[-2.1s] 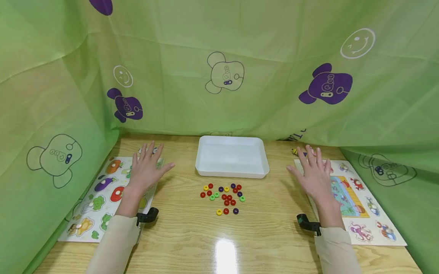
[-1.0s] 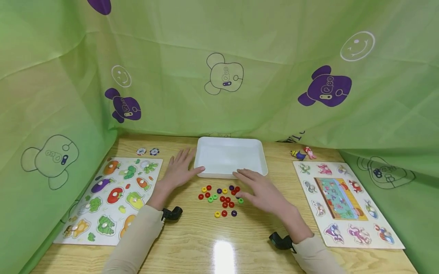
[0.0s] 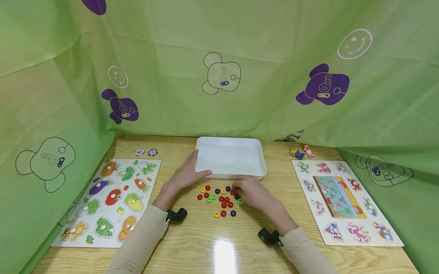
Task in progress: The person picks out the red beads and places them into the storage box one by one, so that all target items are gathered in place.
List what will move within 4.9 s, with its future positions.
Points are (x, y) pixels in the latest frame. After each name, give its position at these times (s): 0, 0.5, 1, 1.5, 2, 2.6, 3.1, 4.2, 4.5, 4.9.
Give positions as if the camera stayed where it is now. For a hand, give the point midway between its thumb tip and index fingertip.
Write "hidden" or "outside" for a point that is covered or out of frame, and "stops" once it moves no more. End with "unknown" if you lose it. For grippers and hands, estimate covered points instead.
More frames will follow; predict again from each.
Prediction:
red bead: (236, 190) (242, 163) (238, 160) stops
red bead: (233, 193) (233, 193) (233, 193) (233, 193) (233, 193) (231, 192) (239, 176) (241, 165) stops
right hand: (238, 191) (242, 165) (241, 161) (240, 160) (234, 189) (233, 193) (239, 179) (243, 164) (234, 177) (228, 198)

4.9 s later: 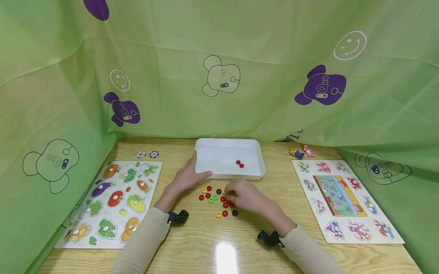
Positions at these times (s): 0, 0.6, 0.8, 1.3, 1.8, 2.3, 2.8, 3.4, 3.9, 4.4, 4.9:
red bead: (228, 199) (228, 198) (230, 191) (244, 159) stops
red bead: (232, 205) (232, 205) (232, 205) (232, 205) (232, 205) (232, 205) (232, 205) (232, 205) (232, 200) (236, 176) (236, 162)
right hand: (229, 198) (229, 200) (230, 195) (245, 162) (247, 161) (245, 158) (235, 175) (233, 207) (234, 202) (235, 179) (237, 165)

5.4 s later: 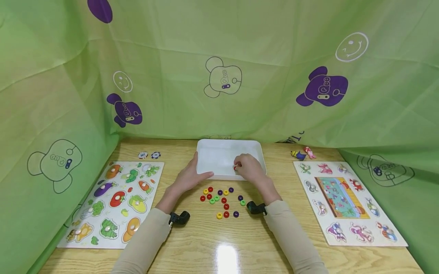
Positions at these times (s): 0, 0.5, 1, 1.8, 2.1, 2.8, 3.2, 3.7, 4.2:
red bead: (224, 200) (224, 200) (224, 200) (223, 197) (227, 184) (241, 165) (240, 165) (240, 167) (240, 169)
right hand: (239, 167) (233, 169) (226, 202) (225, 201) (229, 189) (246, 171) (244, 170) (239, 171) (226, 205)

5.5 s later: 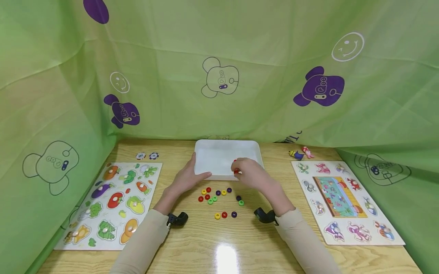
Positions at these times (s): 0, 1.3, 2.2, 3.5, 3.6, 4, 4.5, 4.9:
red bead: (237, 172) (244, 166) stops
red bead: (224, 215) (224, 215) (223, 214) (228, 163) (228, 162) (229, 164) stops
right hand: (237, 175) (246, 168) (225, 216) (230, 166) (231, 164) (231, 167) (228, 171) (216, 187)

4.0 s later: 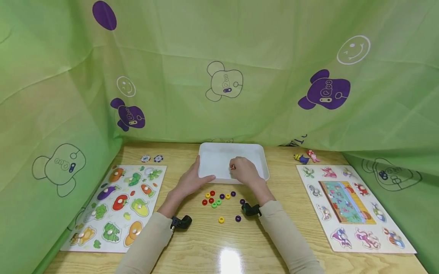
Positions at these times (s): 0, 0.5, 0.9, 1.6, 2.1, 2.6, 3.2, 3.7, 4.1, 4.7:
red bead: (212, 193) (212, 193) (212, 193) (213, 193) (219, 188) (243, 168) (243, 170) (243, 167) stops
right hand: (235, 170) (232, 175) (220, 190) (216, 197) (220, 193) (244, 172) (245, 174) (242, 170) (223, 188) (211, 204)

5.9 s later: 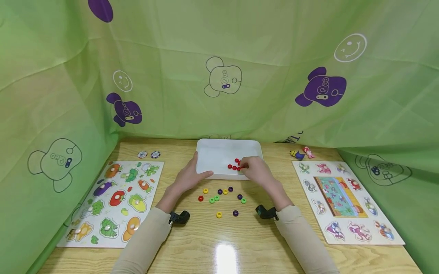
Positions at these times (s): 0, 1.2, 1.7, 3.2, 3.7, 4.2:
red bead: (200, 199) (200, 199) (200, 199) (215, 183) (241, 160) (241, 162)
right hand: (244, 170) (235, 170) (211, 191) (216, 187) (241, 162) (245, 165)

